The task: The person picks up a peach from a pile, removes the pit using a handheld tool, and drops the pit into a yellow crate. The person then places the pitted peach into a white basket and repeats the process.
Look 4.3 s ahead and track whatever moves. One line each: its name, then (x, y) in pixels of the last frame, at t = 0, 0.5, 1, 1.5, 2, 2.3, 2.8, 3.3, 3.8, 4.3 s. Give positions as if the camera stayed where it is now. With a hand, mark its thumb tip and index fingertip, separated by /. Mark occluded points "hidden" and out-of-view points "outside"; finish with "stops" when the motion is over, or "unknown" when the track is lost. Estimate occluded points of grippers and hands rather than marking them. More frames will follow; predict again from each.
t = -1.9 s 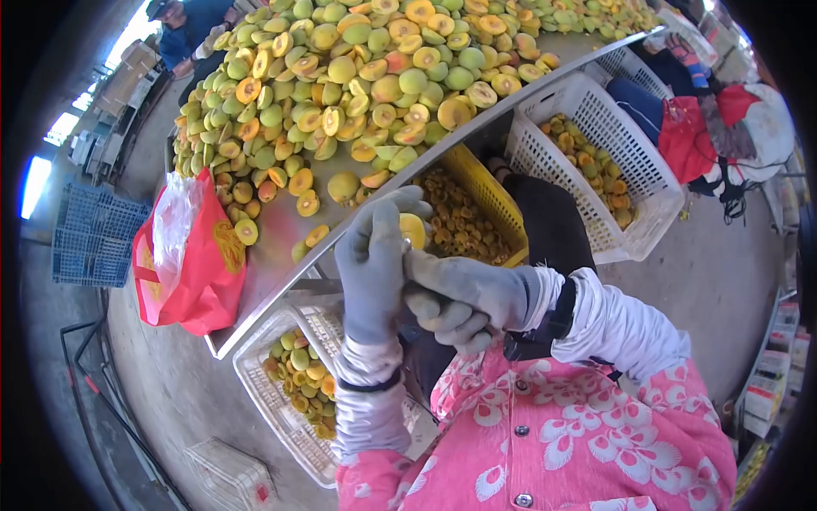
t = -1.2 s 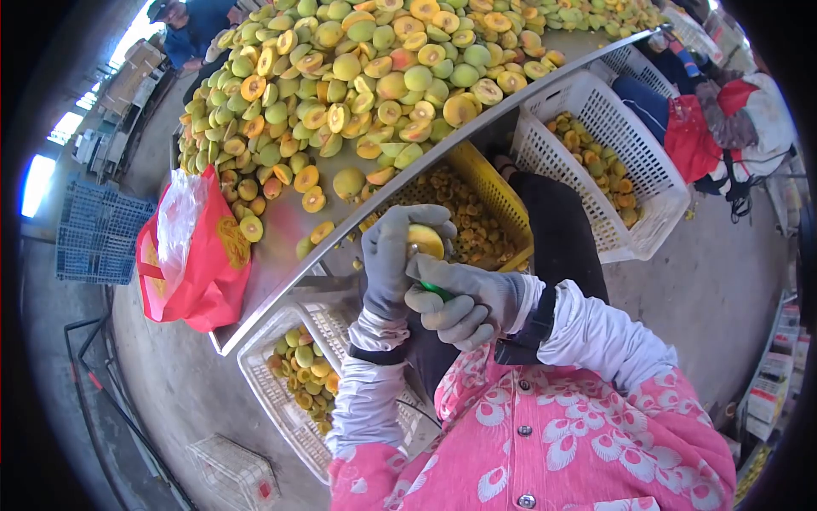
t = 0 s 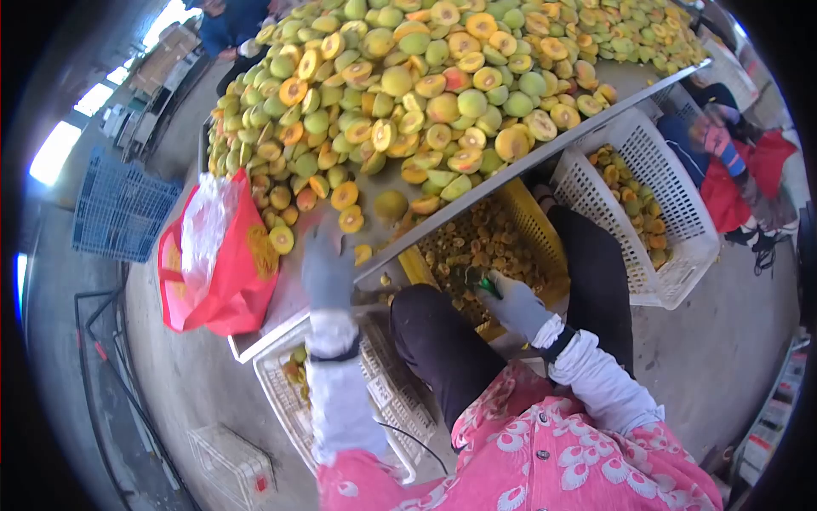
green-handled metal pitting tool: (485, 284) (480, 298) (451, 314) (452, 337) (460, 336) (477, 326) (477, 280) (490, 285) (448, 268) (458, 309)
yellow-orange peach half: (350, 220) (328, 239) (426, 302) (437, 326) (458, 306) (445, 292) (429, 315) hidden hidden hidden
orange peach half: (343, 195) (343, 195) (343, 195) (343, 195) (343, 195) (343, 195) (343, 195) (343, 195) (389, 226) (441, 308)
left hand: (340, 240)/(328, 221) (325, 229)/(330, 232) (428, 290)/(434, 266) (397, 303)/(443, 286) (444, 274)/(475, 281) (422, 264)/(463, 262) (402, 310)/(407, 300) (332, 219)/(318, 206) (375, 212)/(381, 204) (391, 292)/(425, 264)
right hand: (482, 291)/(490, 286) (478, 310)/(478, 305) (437, 328)/(448, 312) (437, 350)/(442, 333) (463, 327)/(471, 379) (481, 309)/(485, 360) (471, 287)/(484, 285) (487, 293)/(493, 293) (447, 286)/(456, 276) (456, 324)/(465, 303)

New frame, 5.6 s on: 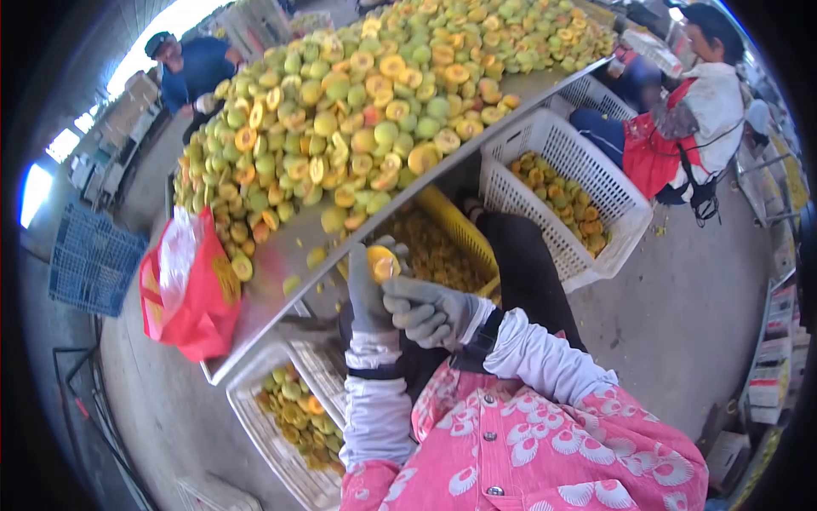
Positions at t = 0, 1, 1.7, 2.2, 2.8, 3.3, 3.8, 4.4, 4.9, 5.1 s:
green-handled metal pitting tool: (389, 281) (399, 284) (436, 269) (373, 253) (373, 280) (370, 288) (365, 284) (401, 264) (418, 266) (426, 266)
orange peach half: (382, 263) (374, 282) hidden hidden hidden hidden hidden hidden hidden hidden
large yellow peach half: (334, 220) (334, 220) (338, 215) (342, 238) (349, 264) (356, 272) (370, 271) (352, 264) (350, 312) hidden
left hand: (353, 248)/(388, 245) (356, 271)/(363, 268) (335, 228)/(330, 205) (315, 238)/(337, 220) (312, 255)/(341, 239) (324, 255)/(350, 251) (343, 253)/(370, 250) (340, 256)/(351, 247) (326, 307)/(328, 302) (279, 360)/(264, 352)
right hand: (398, 283)/(404, 306) (394, 294)/(405, 289) (428, 274)/(435, 275) (372, 262)/(378, 261) (367, 294)/(385, 283) (361, 299)/(383, 321) (364, 287)/(381, 319) (386, 281)/(397, 299) (417, 274)/(425, 269) (422, 271)/(432, 267)

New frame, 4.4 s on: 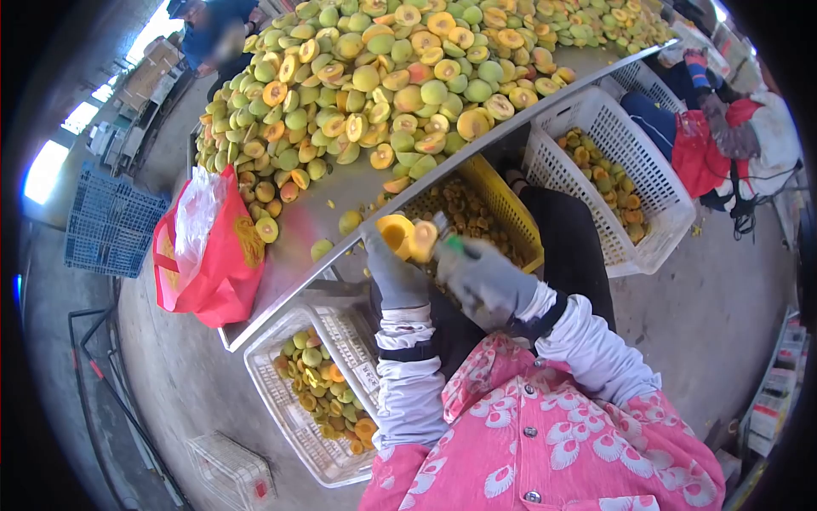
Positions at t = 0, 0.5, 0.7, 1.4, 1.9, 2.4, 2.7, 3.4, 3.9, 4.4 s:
green-handled metal pitting tool: (452, 240) (460, 238) (470, 241) (449, 230) (420, 259) (422, 282) (420, 281) (462, 254) (481, 236) (448, 237)
large yellow peach half: (396, 236) (387, 287) hidden hidden hidden hidden hidden hidden hidden hidden
yellow peach half: hidden hidden hidden (340, 155) (398, 245) (409, 262) (418, 260) (301, 362) hidden hidden
left hand: (383, 227)/(394, 216) (361, 281)/(363, 275) (304, 335)/(288, 326) (351, 155)/(338, 147) (351, 223)/(399, 206) (371, 238)/(407, 225) (398, 229)/(431, 229) (309, 342)/(298, 336) (364, 167)/(355, 144) (398, 210)/(409, 202)
right hand: (434, 259)/(443, 278) (458, 247)/(467, 243) (466, 246)/(476, 242) (444, 237)/(451, 235) (410, 267)/(423, 252) (411, 290)/(427, 312) (421, 280)/(439, 317) (451, 255)/(460, 265) (471, 240)/(471, 246) (442, 231)/(443, 262)

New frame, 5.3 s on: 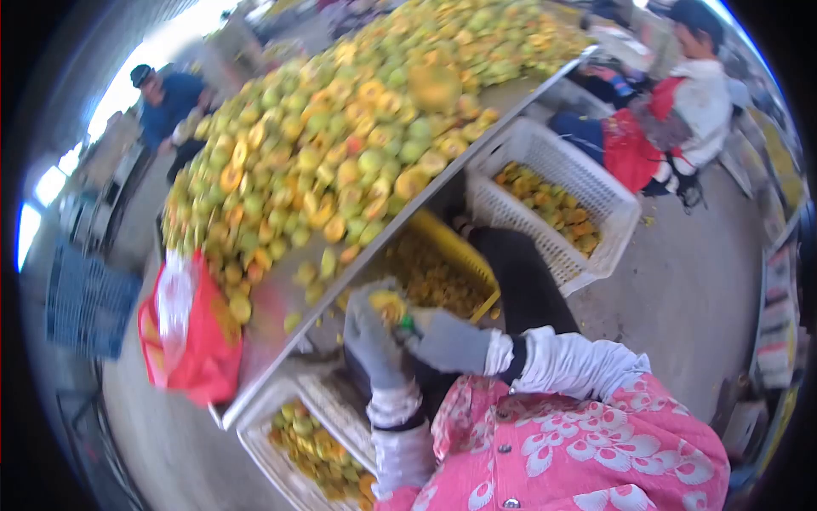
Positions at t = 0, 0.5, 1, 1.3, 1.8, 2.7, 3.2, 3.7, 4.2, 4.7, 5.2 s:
green-handled metal pitting tool: (406, 321) (412, 314) (415, 313) (417, 313) (404, 315) (401, 303) (433, 289) (433, 290) (387, 292) (379, 321) (372, 337)
yellow peach half: (387, 307) (408, 294) (410, 283) (410, 298) (408, 305) (382, 310) (358, 351) hidden hidden hidden hidden
yellow-green peach half: (305, 273) (305, 273) (305, 273) (305, 273) (305, 273) (305, 273) (305, 273) (312, 266) (321, 277) (358, 313) (371, 324)
left hand: (359, 296)/(381, 287) (387, 265)/(412, 270) (396, 262)/(417, 264) (395, 277)/(410, 279) (393, 280)/(415, 283) (362, 302)/(366, 295) (344, 351)/(336, 340) (313, 275)/(306, 259) (296, 269)/(324, 257) (319, 308)/(353, 291) (336, 305)/(381, 304)
right hand: (396, 333)/(404, 330) (403, 328)/(407, 345) (406, 316)/(420, 332) (408, 330)/(425, 343) (407, 329)/(434, 343) (401, 318)/(408, 305) (431, 296)/(438, 294) (432, 301)/(442, 298) (386, 306)/(394, 311) (370, 333)/(383, 327) (376, 339)/(396, 377)

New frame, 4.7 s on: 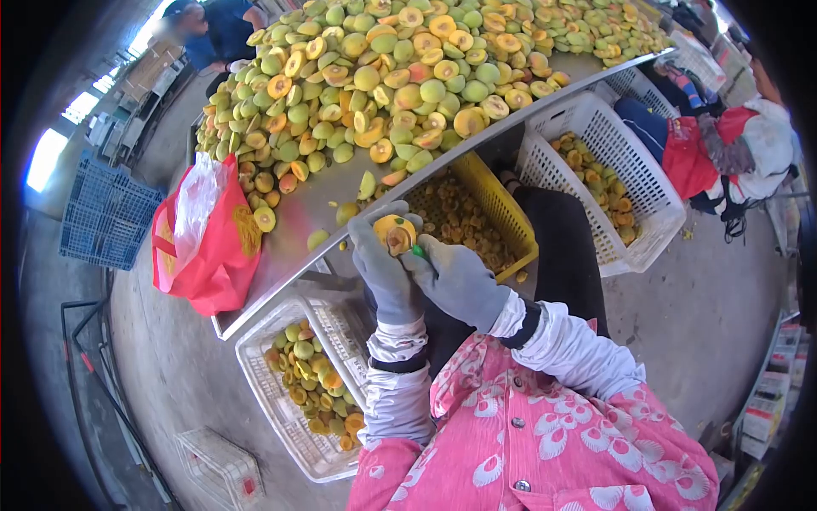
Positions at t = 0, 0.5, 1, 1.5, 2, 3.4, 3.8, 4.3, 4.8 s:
green-handled metal pitting tool: (415, 249) (407, 262) (460, 253) (463, 228) (456, 205) (432, 271) (448, 241) (475, 236) (480, 239)
yellow-green peach half: (394, 235) (408, 249) (318, 328) hidden hidden hidden hidden hidden hidden
green-skinned peach half: (366, 185) (366, 185) (366, 185) (364, 178) (423, 241) (433, 253) (412, 241) hidden hidden
left hand: (354, 221)/(395, 211) (375, 220)/(423, 230) (301, 304)/(302, 297) (364, 173)/(357, 172) (408, 223)/(423, 209) (413, 218)/(448, 227) (392, 225)/(410, 215) (294, 320)/(285, 313) (346, 125)/(341, 116)
right hand: (403, 259)/(417, 257) (412, 265)/(422, 312) (460, 239)/(461, 273) (466, 227)/(466, 259) (434, 216)/(432, 224) (435, 276)/(448, 312) (441, 253)/(448, 251) (468, 241)/(479, 239) (472, 242)/(477, 253)

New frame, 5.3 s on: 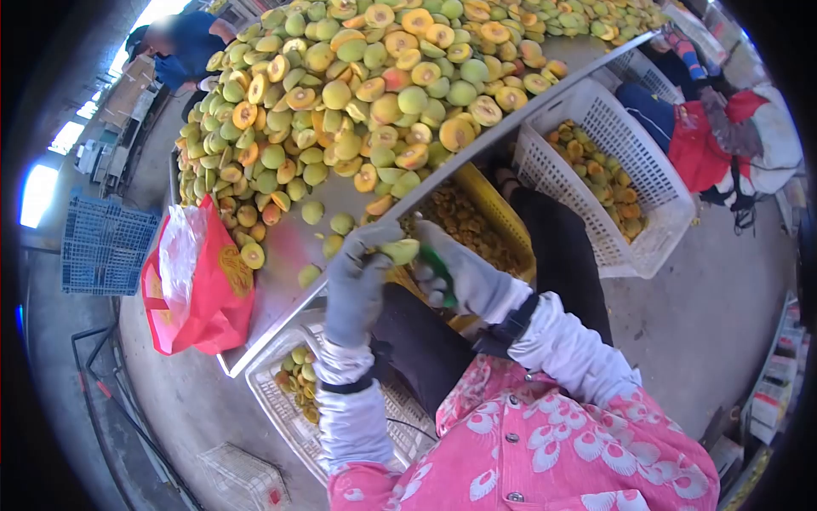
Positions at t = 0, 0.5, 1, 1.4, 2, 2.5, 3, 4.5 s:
green-handled metal pitting tool: (431, 259) (423, 300) (415, 314) (401, 319) (409, 305) (469, 257) (456, 275) (412, 310)
pale green peach half: (400, 252) (387, 285) (393, 304) (402, 302) (412, 287) (398, 253) (340, 347) hidden
left hand: (380, 253)/(383, 227) (346, 282)/(373, 241) (347, 299)/(385, 268) (368, 278)/(411, 274) (383, 258)/(430, 264) (379, 249)/(392, 231) (324, 343)/(318, 333) (334, 294)/(377, 258)
right hand: (424, 236)/(415, 259) (414, 312)/(428, 303) (402, 327)/(414, 317) (405, 322)/(416, 365) (415, 303)/(436, 341) (451, 271)/(460, 273) (443, 286)/(451, 288) (402, 325)/(410, 305)

